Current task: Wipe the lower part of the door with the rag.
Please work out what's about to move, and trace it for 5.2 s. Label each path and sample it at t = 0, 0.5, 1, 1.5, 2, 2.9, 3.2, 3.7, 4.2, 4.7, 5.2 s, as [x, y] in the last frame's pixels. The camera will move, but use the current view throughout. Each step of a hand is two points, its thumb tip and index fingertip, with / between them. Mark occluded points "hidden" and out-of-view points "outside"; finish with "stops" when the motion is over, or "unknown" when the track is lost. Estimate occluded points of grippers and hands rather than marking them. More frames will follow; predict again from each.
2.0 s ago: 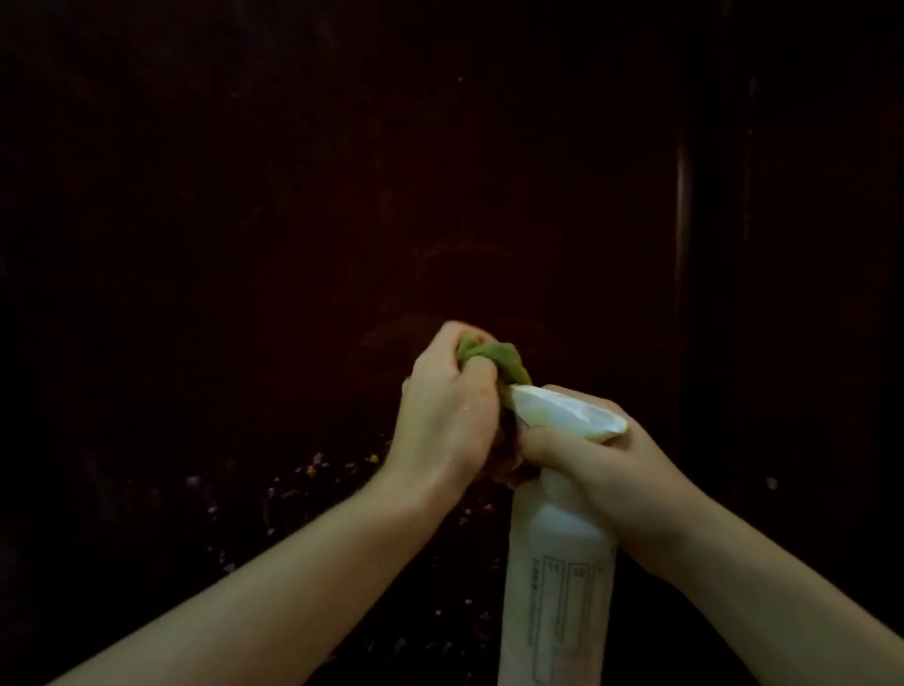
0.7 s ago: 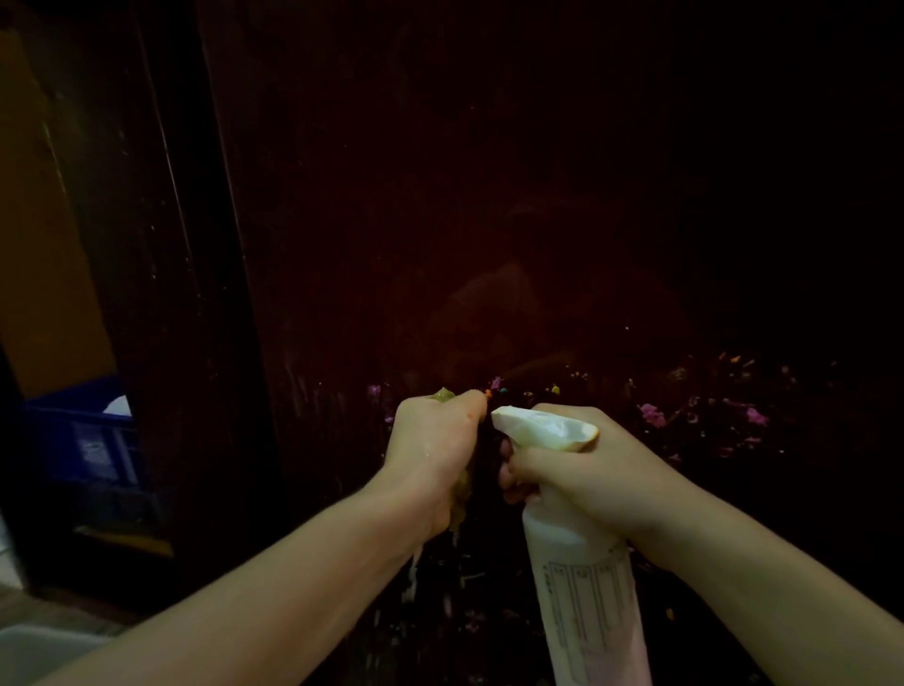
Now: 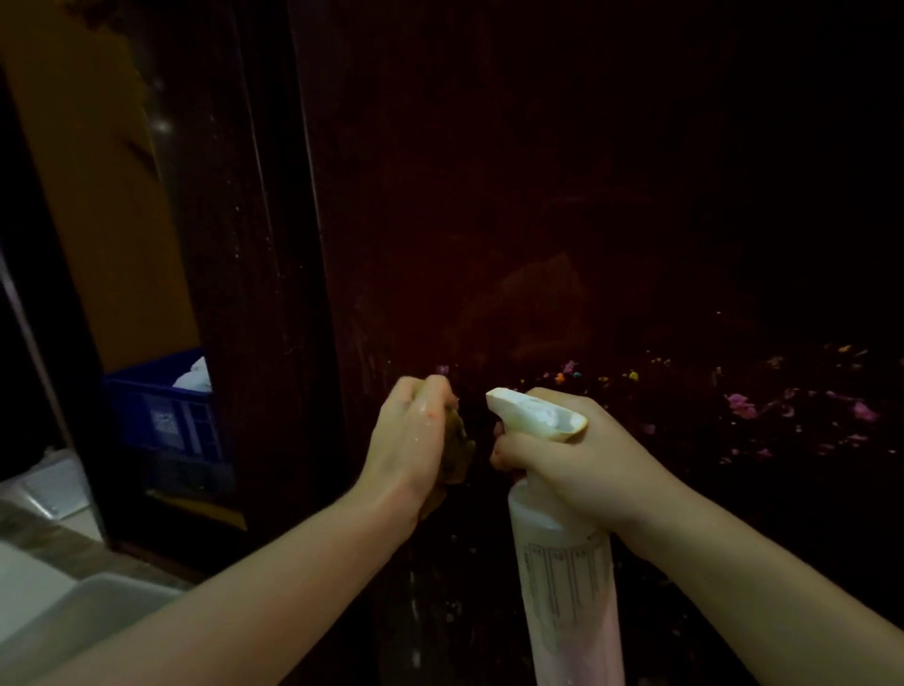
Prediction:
yellow-green rag: [455, 450] [372, 386] [336, 371] [397, 360] [447, 427] [528, 327] [555, 428] [607, 412] [625, 372] [655, 319] [689, 328]
white spray bottle: [562, 549] [500, 544] [461, 554] [498, 563] [568, 572] [628, 572] [649, 574] [687, 572] [731, 580] [774, 591] [827, 619]
left hand: [457, 388]/[462, 406] [355, 349]/[340, 349] [297, 324]/[282, 310] [389, 352]/[363, 302] [440, 411]/[430, 408] [505, 310]/[506, 300] [547, 407]/[539, 409] [603, 386]/[590, 387] [617, 350]/[604, 348] [631, 294]/[632, 289] [671, 309]/[676, 284]
right hand: [491, 447]/[514, 449] [425, 423]/[445, 435] [393, 433]/[425, 454] [442, 437]/[469, 465] [513, 449]/[542, 480] [580, 435]/[602, 463] [599, 445]/[611, 463] [627, 442]/[644, 460] [666, 438]/[679, 459] [707, 447]/[726, 466] [749, 467]/[777, 494]

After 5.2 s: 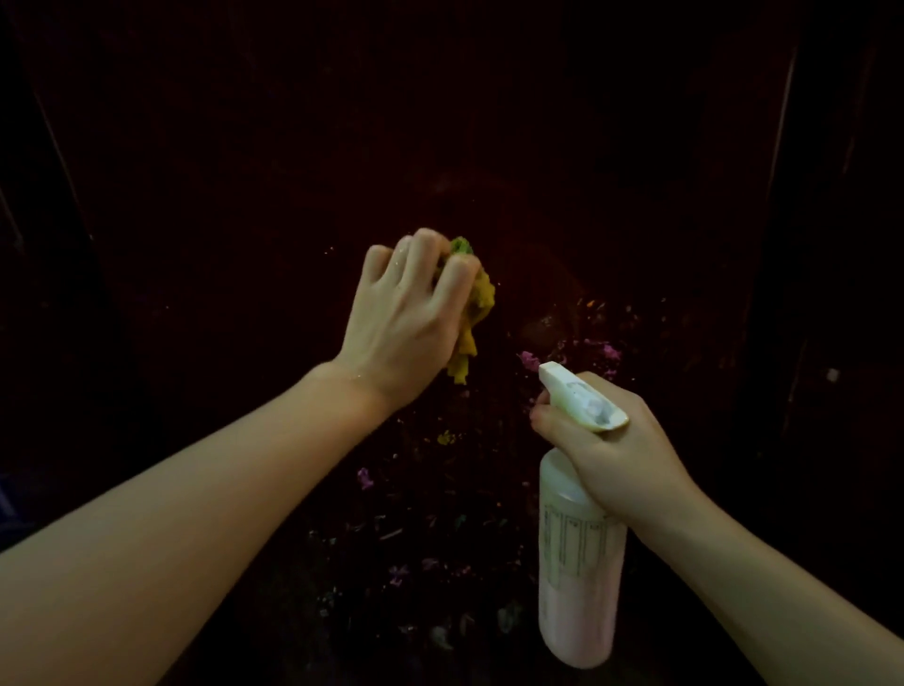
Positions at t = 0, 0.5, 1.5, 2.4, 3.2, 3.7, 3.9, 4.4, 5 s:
yellow-green rag: [477, 300] [492, 328] [504, 330] [518, 265] [592, 324] [637, 359] [621, 343] [614, 324] [696, 323]
white spray bottle: [582, 516] [600, 524] [628, 513] [649, 523] [673, 516] [687, 511] [692, 488] [711, 479] [751, 493]
left hand: [462, 284]/[461, 262] [469, 311]/[473, 301] [478, 315]/[485, 307] [485, 246]/[491, 238] [598, 396]/[599, 392] [620, 348]/[622, 333] [607, 330]/[603, 315] [597, 303]/[593, 297] [672, 325]/[682, 269]
right hand: [529, 410]/[548, 428] [551, 411]/[572, 433] [601, 401]/[613, 424] [611, 403]/[614, 423] [644, 402]/[654, 416] [673, 398]/[684, 423] [657, 385]/[662, 391] [679, 355]/[676, 370] [744, 380]/[751, 410]

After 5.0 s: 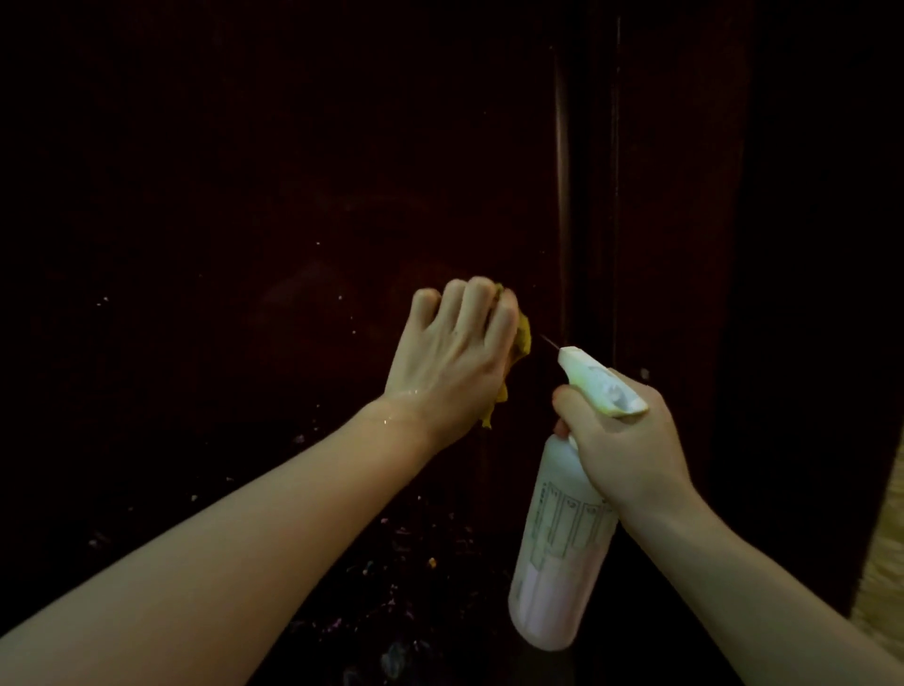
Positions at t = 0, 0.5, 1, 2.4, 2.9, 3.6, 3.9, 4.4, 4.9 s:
yellow-green rag: [520, 341] [568, 342] [566, 363] [645, 339] [565, 396] [544, 430] [496, 401] [433, 455] [349, 523]
white spray bottle: [572, 501] [597, 533] [616, 536] [659, 572] [652, 597] [599, 579] [509, 581] [470, 578] [469, 582]
left hand: [502, 344]/[498, 291] [536, 348]/[540, 315] [537, 379]/[543, 340] [618, 336]/[618, 318] [597, 434]/[586, 430] [555, 450]/[557, 441] [478, 399]/[494, 390] [462, 440]/[466, 424] [372, 477]/[358, 469]
right hand: [559, 392]/[570, 420] [574, 413]/[580, 434] [598, 421]/[606, 441] [632, 466]/[642, 474] [631, 488]/[632, 490] [582, 480]/[583, 483] [489, 478]/[494, 476] [440, 468]/[443, 469] [431, 494]/[422, 492]

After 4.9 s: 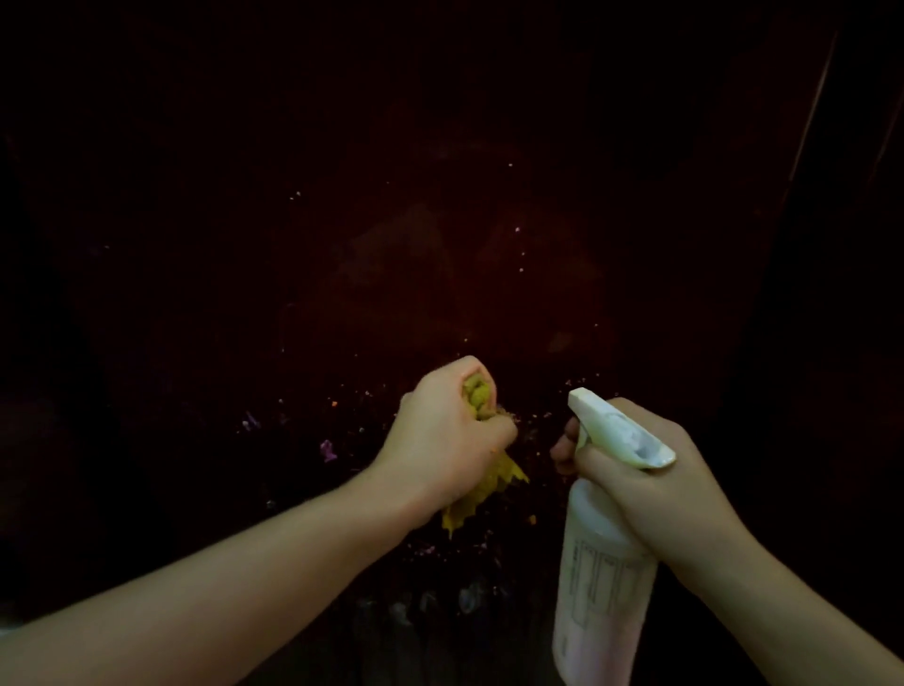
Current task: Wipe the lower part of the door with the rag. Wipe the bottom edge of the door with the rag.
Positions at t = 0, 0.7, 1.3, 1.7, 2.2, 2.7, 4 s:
yellow-green rag: [484, 460] [409, 414] [310, 458] [194, 448] [118, 438] [130, 389] [282, 366]
white spray bottle: [609, 549] [530, 575] [409, 582] [335, 584] [287, 593] [298, 608] [368, 580]
left hand: [511, 421]/[502, 410] [432, 418]/[418, 454] [341, 454]/[330, 451] [203, 428]/[151, 402] [108, 414]/[78, 387] [117, 382]/[66, 345] [266, 362]/[252, 331]
right hand: [570, 452]/[567, 448] [485, 470]/[489, 474] [367, 489]/[371, 489] [283, 477]/[289, 488] [223, 477]/[230, 486] [243, 496]/[250, 507] [333, 478]/[344, 491]

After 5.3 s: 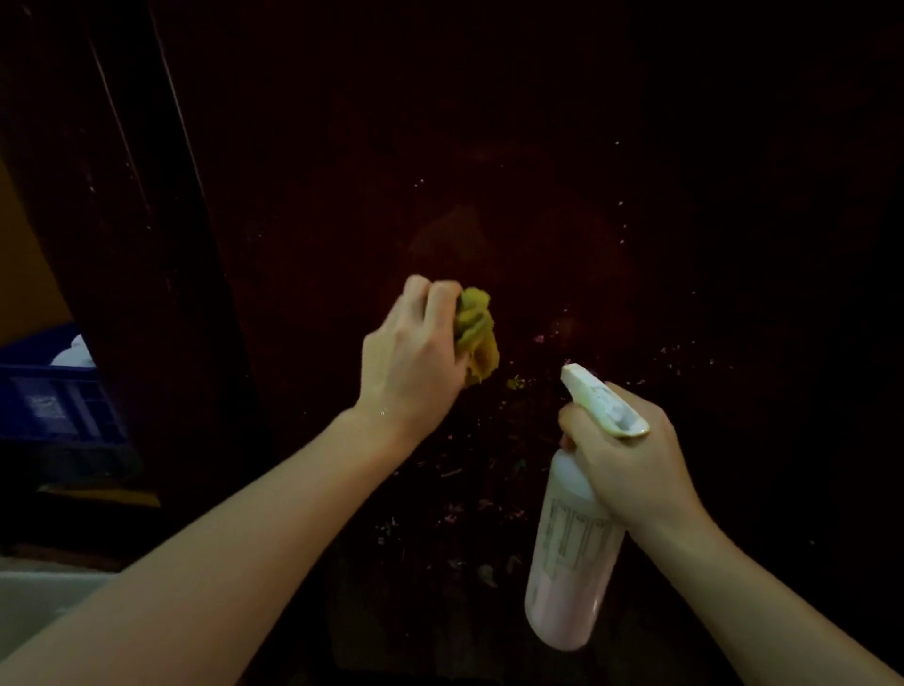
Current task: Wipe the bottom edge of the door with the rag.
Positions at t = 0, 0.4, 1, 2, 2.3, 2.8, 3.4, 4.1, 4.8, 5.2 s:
yellow-green rag: [476, 335] [489, 320] [485, 337] [570, 320] [567, 368] [546, 346] [596, 422] [622, 346] [581, 338] [676, 421]
white spray bottle: [581, 512] [592, 511] [609, 518] [635, 527] [663, 536] [671, 542] [716, 547] [728, 532] [723, 541] [744, 530]
left hand: [466, 330]/[451, 298] [470, 324]/[463, 296] [467, 347]/[459, 316] [566, 302]/[543, 293] [558, 339]/[542, 335] [518, 326]/[521, 316] [590, 394]/[573, 394] [592, 321]/[596, 317] [555, 316]/[554, 308] [666, 393]/[664, 385]
right hand: [563, 413]/[582, 437] [574, 414]/[595, 440] [571, 422]/[581, 431] [590, 417]/[602, 424] [607, 415]/[623, 436] [605, 425]/[628, 445] [656, 424]/[675, 444] [677, 418]/[688, 432] [688, 426]/[699, 447] [704, 420]/[713, 429]

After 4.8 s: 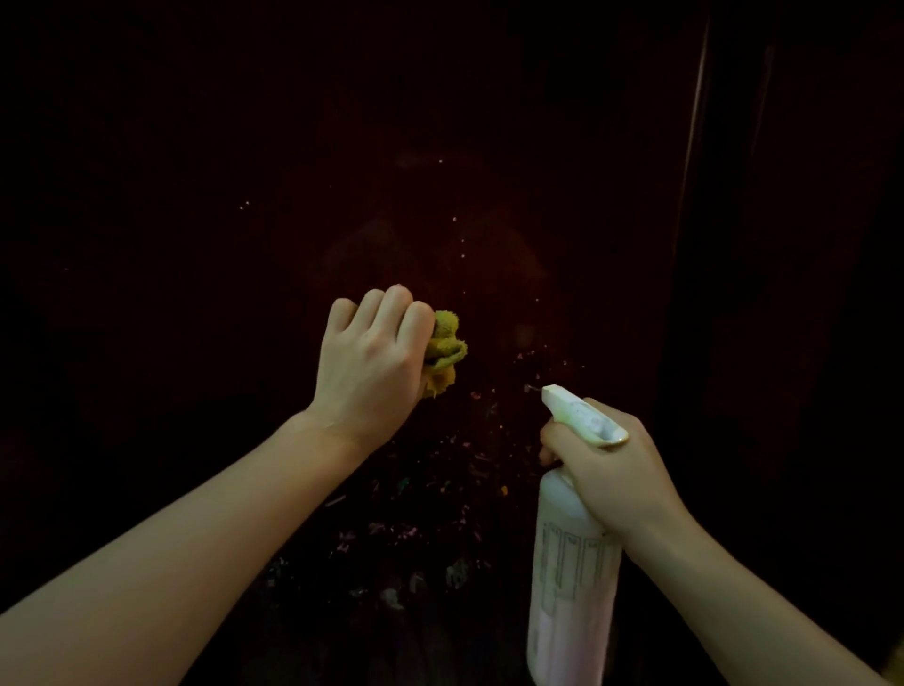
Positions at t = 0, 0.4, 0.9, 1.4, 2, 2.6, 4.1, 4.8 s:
yellow-green rag: [444, 352] [537, 425] [569, 371] [583, 388] [550, 302] [486, 411] [407, 280] [509, 376]
white spray bottle: [578, 539] [596, 525] [611, 526] [635, 543] [562, 520] [509, 511] [530, 467] [569, 490]
left hand: [418, 332]/[411, 325] [529, 398]/[523, 391] [543, 336]/[536, 346] [562, 350]/[557, 349] [558, 318]/[559, 278] [511, 375]/[512, 349] [411, 306]/[387, 236] [486, 365]/[492, 358]
right hand: [543, 430]/[557, 448] [560, 422]/[568, 430] [587, 422]/[598, 438] [604, 440]/[615, 457] [526, 418]/[542, 428] [498, 410]/[493, 415] [522, 360]/[525, 386] [551, 387]/[552, 390]

